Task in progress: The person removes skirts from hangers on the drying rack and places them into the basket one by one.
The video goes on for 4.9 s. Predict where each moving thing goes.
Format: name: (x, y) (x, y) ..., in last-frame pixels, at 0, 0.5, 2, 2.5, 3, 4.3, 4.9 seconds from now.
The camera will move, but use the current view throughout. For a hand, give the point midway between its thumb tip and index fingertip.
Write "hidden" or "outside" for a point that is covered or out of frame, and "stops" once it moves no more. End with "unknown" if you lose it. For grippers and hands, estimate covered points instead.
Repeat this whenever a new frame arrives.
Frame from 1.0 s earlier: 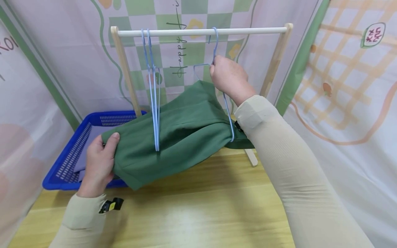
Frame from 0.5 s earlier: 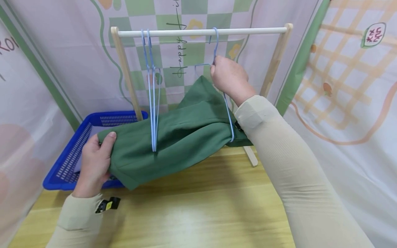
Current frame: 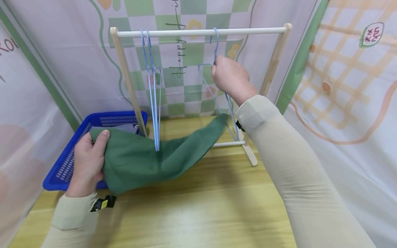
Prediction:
dark green skirt: (155, 158) (144, 164) (139, 165) (137, 165) (138, 165) (139, 163) (135, 158)
left hand: (116, 135) (114, 127) (121, 111) (125, 116) (126, 117) (118, 113) (114, 108)

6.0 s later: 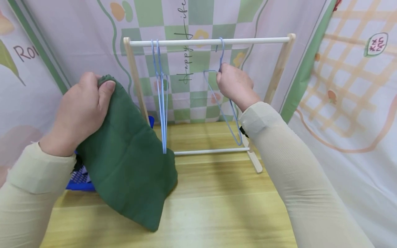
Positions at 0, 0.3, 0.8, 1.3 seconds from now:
dark green skirt: (127, 155) (121, 153) (115, 155) (110, 141)
left hand: (113, 87) (115, 77) (115, 92) (105, 87)

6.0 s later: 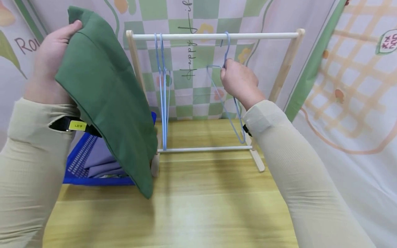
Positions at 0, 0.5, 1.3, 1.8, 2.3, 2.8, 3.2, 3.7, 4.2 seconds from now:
dark green skirt: hidden hidden (99, 130) (94, 132) (100, 141) (110, 147) (119, 152) (124, 156) (124, 159)

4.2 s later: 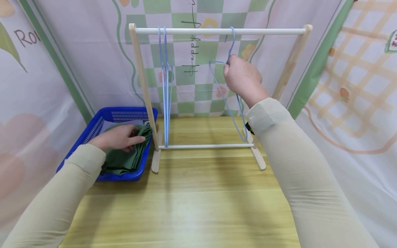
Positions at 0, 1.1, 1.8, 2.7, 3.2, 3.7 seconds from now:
left hand: (151, 137) (145, 143) (140, 150) (146, 140) (146, 124) unknown

